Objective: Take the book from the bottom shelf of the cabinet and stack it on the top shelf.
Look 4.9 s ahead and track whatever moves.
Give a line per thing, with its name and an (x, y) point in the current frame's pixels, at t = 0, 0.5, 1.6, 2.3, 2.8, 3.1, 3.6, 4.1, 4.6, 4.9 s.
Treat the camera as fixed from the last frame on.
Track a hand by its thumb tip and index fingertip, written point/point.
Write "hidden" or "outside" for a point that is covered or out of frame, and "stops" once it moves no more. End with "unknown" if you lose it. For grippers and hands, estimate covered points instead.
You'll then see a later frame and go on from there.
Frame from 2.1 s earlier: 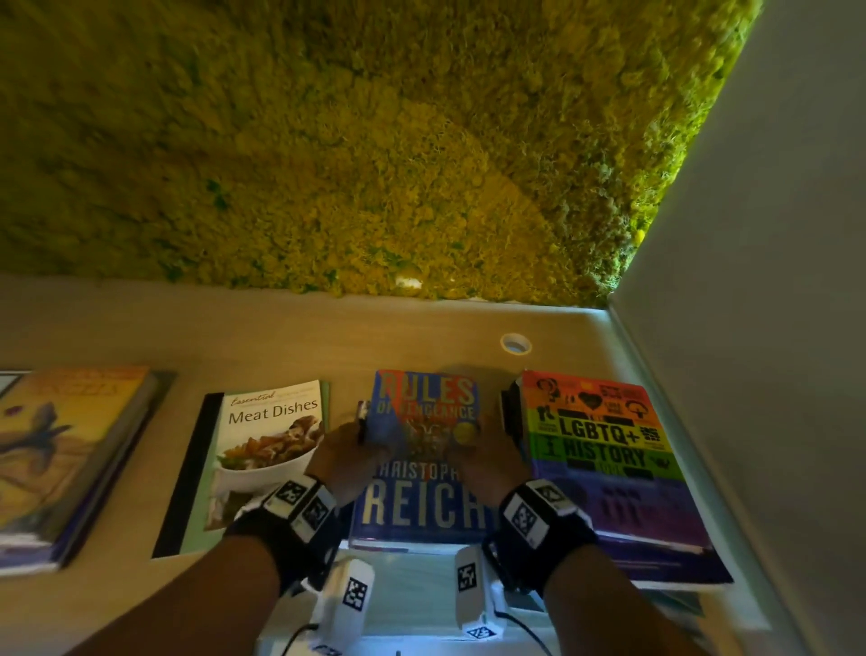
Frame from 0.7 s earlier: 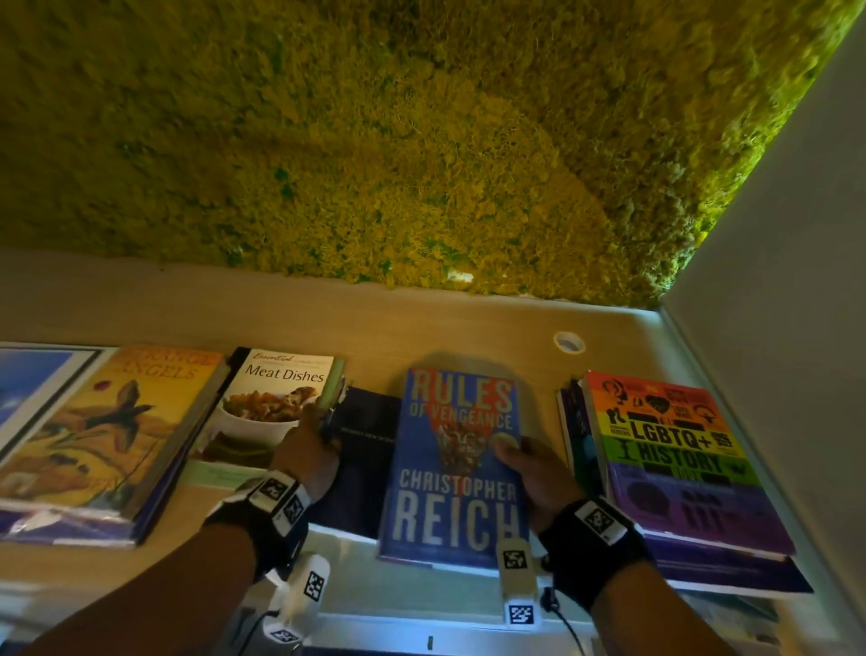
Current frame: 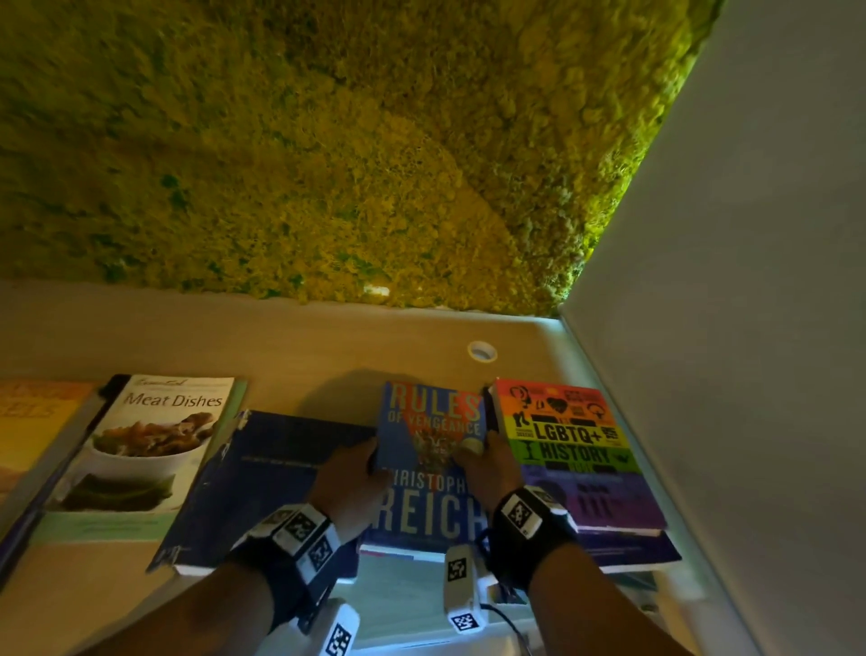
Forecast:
blue Rules of Vengeance book: (429, 464) (431, 475) (395, 466) (395, 466) hidden hidden hidden hidden hidden hidden
rainbow LGBTQ+ History book: (574, 452) (574, 452) (562, 453) (478, 439) (411, 464) (416, 467) (418, 469) (419, 458) stops
yellow Strange Angels book: (30, 433) (30, 433) (30, 433) (30, 433) (30, 433) (30, 433) (30, 433) (30, 433) (30, 433) outside
left hand: (390, 462)/(410, 454) (404, 517)/(397, 475) (550, 461)/(539, 451) (419, 443)/(429, 432) (369, 458)/(368, 475) (388, 469)/(388, 455) (394, 480)/(398, 455) (368, 486)/(389, 457) outside outside
right hand: (457, 454)/(469, 449) (435, 464)/(451, 443) (589, 470)/(596, 464) (520, 425)/(541, 418) (442, 480)/(449, 464) (453, 473)/(459, 468) (448, 477)/(454, 462) (398, 461)/(384, 434) (64, 512)/(85, 484) outside

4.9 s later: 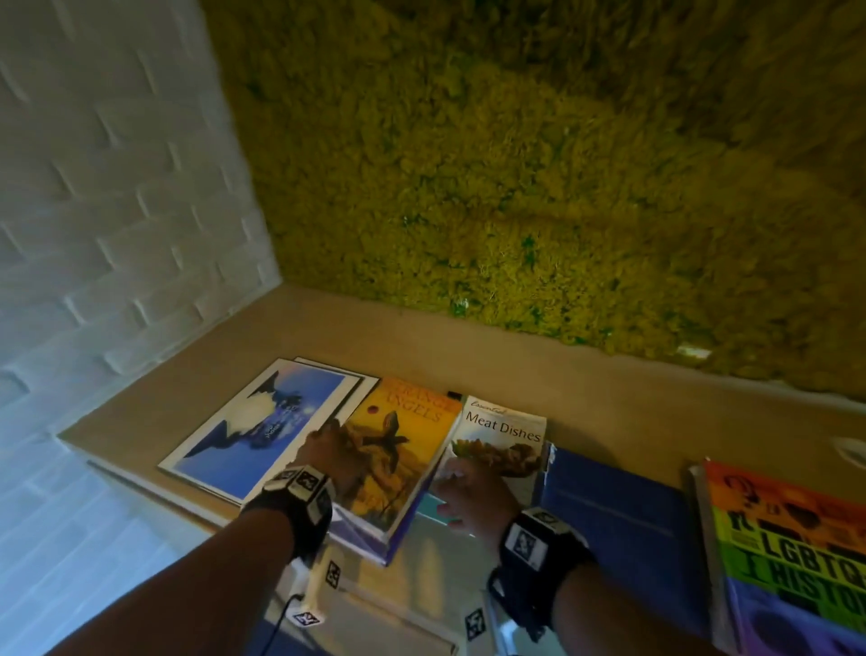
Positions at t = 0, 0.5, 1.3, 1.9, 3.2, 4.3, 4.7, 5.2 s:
yellow Strange Angels book: (386, 450) (421, 463) (863, 581) stops
purple Sun & Moon Signs book: (365, 541) (365, 541) (365, 541) (365, 541) (482, 457) (854, 567) (853, 565) (846, 560)
left hand: (369, 459)/(356, 450) (391, 470)/(390, 456) (816, 591)/(790, 567) (661, 514)/(656, 499) (443, 442)/(428, 438) (803, 561)/(762, 471) (798, 549)/(783, 510) (493, 452)/(480, 440)
right hand: (426, 487)/(441, 491) (430, 481)/(429, 479) outside (680, 489)/(674, 472) (507, 476)/(507, 452) outside outside (584, 449)/(571, 433)

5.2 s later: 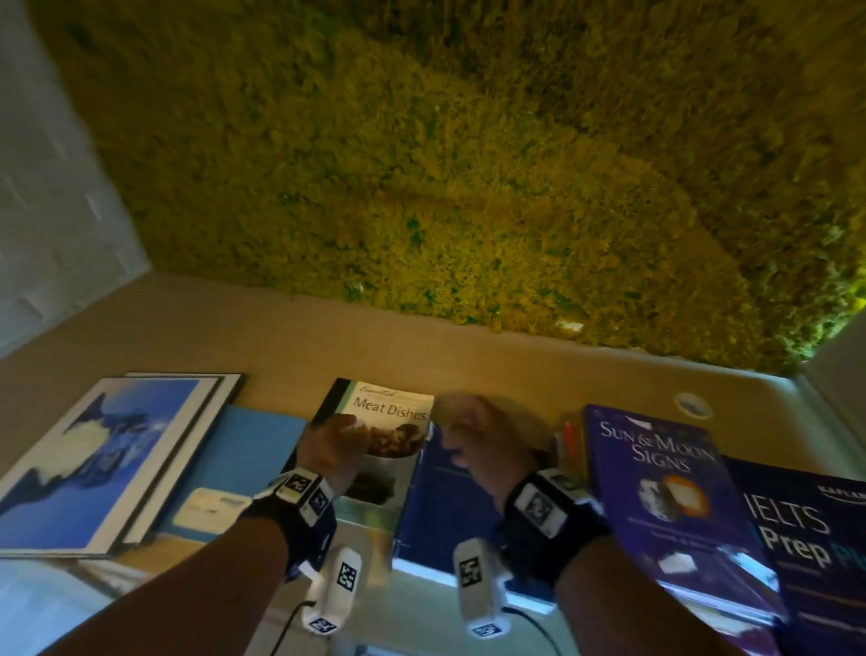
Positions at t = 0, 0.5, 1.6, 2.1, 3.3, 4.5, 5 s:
Meat Dishes cookbook with green notebook: (379, 446) (376, 435) (355, 450) (341, 444) (342, 457) (327, 472) (313, 469)
light blue spiral notebook: (237, 471) (237, 471) (237, 471) (237, 471) (257, 471) (128, 454) (77, 463)
left hand: (370, 436)/(360, 425) (350, 445)/(334, 427) (316, 446)/(302, 434) (289, 432)/(292, 414) (239, 520)/(230, 454) (75, 444)/(78, 426) (258, 455)/(262, 426)
right hand: (441, 424)/(436, 410) (345, 456)/(354, 441) (398, 459)/(401, 445) (374, 442)/(397, 417) (364, 460)/(382, 437) (363, 470)/(363, 449) (349, 458)/(362, 448)

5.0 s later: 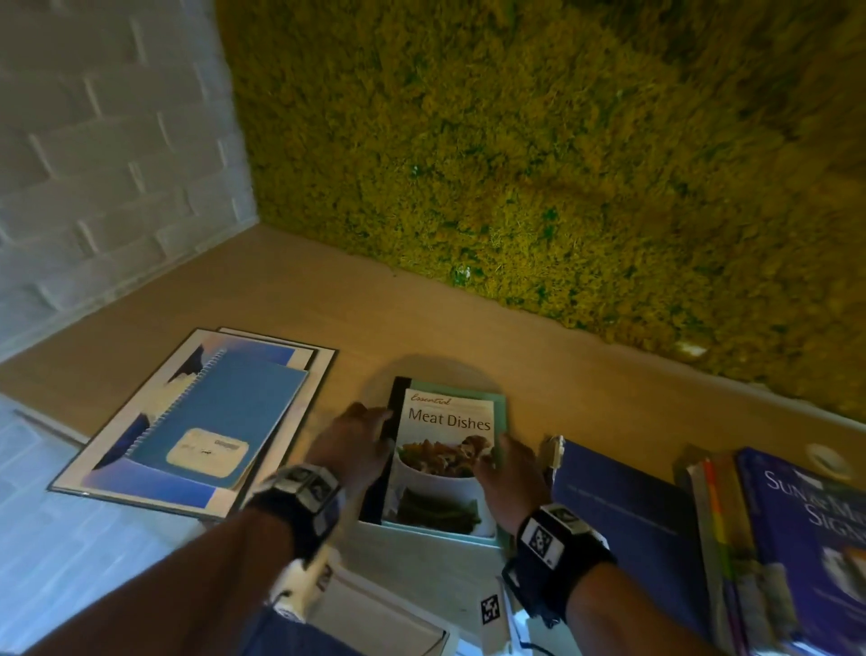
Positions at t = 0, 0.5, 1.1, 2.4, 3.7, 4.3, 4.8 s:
rainbow LGBTQ+ History book: (714, 527) (714, 527) (714, 527) (714, 527) (714, 527) (724, 498) (722, 509)
purple Sun & Moon Signs book: (816, 561) (816, 561) (816, 561) outside outside outside outside
Meat Dishes cookbook with green notebook: (440, 461) (435, 479) (426, 481) stops
light blue spiral notebook: (221, 415) (221, 415) (236, 414) (319, 399) stops
left hand: (391, 438)/(391, 408) (403, 462)/(386, 436) (255, 416)/(201, 392) (775, 571)/(759, 570) (860, 591)/(768, 532) (817, 557)/(771, 545) (827, 575)/(757, 553)
right hand: (475, 456)/(480, 445) (475, 490)/(470, 458) (461, 485)/(472, 472) (834, 551)/(822, 533) outside outside/(856, 593) outside

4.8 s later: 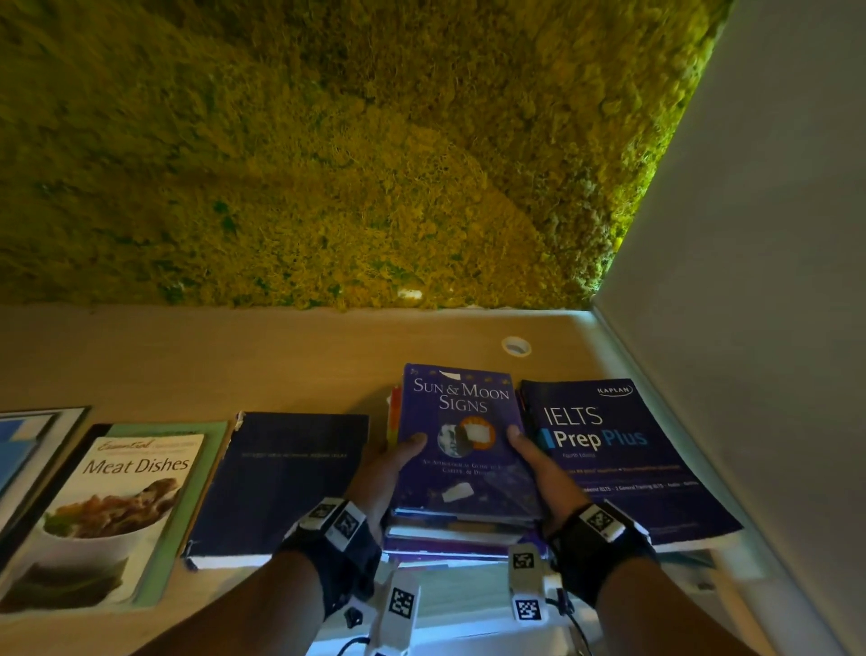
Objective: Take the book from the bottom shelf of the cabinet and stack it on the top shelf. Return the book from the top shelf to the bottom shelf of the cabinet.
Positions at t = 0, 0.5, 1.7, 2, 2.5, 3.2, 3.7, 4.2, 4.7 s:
rainbow LGBTQ+ History book: (394, 419) (389, 406) (471, 397) (475, 397) (553, 418) outside outside (395, 562) (386, 546)
yellow Strange Angels book: hidden hidden (456, 425) (457, 424) (468, 393) hidden hidden hidden (335, 622)
purple Sun & Moon Signs book: (463, 438) (461, 439) (453, 508) (450, 508) (454, 519) outside outside (346, 605) (337, 578)
left hand: (434, 438)/(422, 442) (434, 442)/(423, 414) (409, 526)/(405, 452) (411, 528)/(418, 457) (425, 517)/(419, 421) outside outside (320, 579)/(330, 580) (318, 571)/(317, 575)
right hand: (509, 431)/(489, 439) (515, 431)/(502, 429) (490, 534)/(518, 430) (485, 527)/(516, 433) (504, 490)/(517, 442) outside outside (370, 584)/(363, 575) (368, 557)/(361, 549)

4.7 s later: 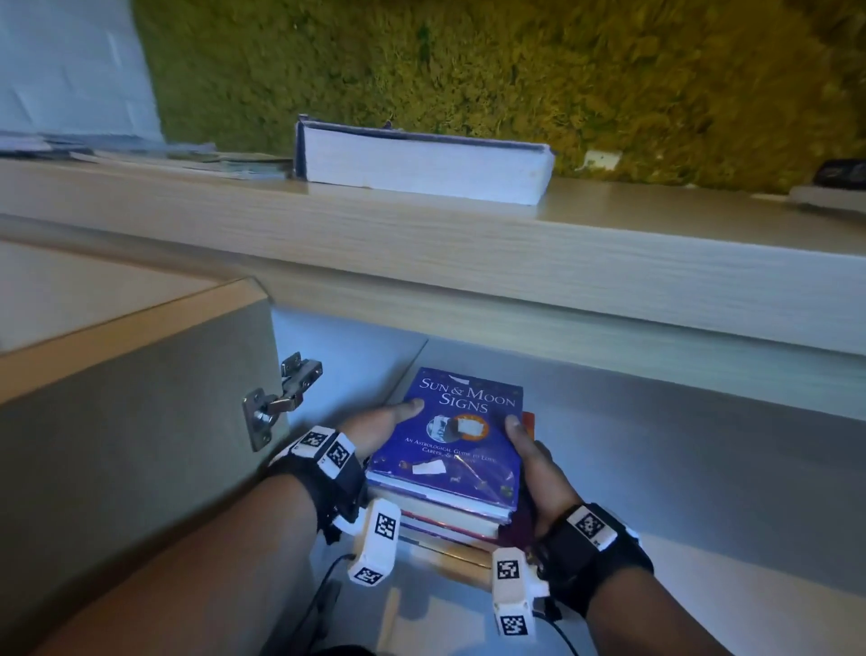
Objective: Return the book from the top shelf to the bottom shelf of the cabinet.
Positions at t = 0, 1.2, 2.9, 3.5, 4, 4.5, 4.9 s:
rainbow LGBTQ+ History book: (528, 430) (456, 497) (474, 425) (471, 461) hidden hidden hidden
yellow Strange Angels book: (433, 511) (378, 485) (347, 474) hidden hidden hidden hidden
purple Sun & Moon Signs book: (453, 433) (397, 415) (398, 410) (387, 431) hidden hidden hidden
IELTS Prep Plus book: (840, 174) (840, 174) (840, 174) (840, 174) (840, 174) outside outside
left hand: (431, 403)/(424, 433) (376, 490)/(318, 467) (399, 485)/(407, 489) outside outside outside outside
right hand: (503, 418)/(489, 432) (448, 413)/(437, 429) (419, 438)/(423, 442) unknown

